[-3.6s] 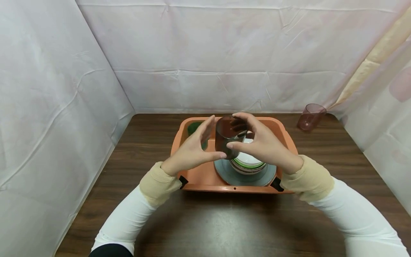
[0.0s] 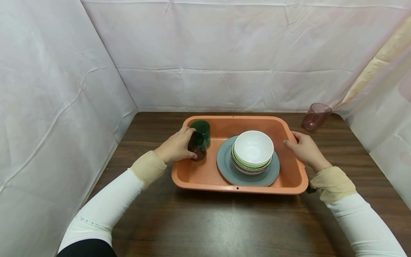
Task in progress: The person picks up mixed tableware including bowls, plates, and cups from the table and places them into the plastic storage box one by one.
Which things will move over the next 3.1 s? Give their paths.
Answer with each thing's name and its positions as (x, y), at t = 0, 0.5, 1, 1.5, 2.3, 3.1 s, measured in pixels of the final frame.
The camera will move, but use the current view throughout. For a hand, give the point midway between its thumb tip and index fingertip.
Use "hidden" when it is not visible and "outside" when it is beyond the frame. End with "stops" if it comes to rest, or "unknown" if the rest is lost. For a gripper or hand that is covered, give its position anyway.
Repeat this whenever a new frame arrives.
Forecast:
left hand: (195, 143) (197, 146) (197, 146) (196, 142) (180, 137) (180, 138)
right hand: (288, 136) (288, 136) (288, 135) (287, 136) (288, 136) (294, 126)

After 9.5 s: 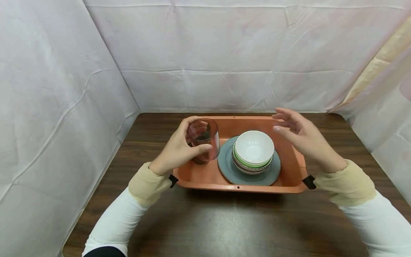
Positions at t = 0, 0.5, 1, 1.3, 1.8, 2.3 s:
pink translucent cup: (204, 138) (196, 149) (194, 158) (194, 160) (196, 164) (199, 167)
left hand: (205, 133) (197, 141) (197, 155) (196, 158) (198, 163) (199, 166)
right hand: (275, 119) (295, 127) (291, 135) stops

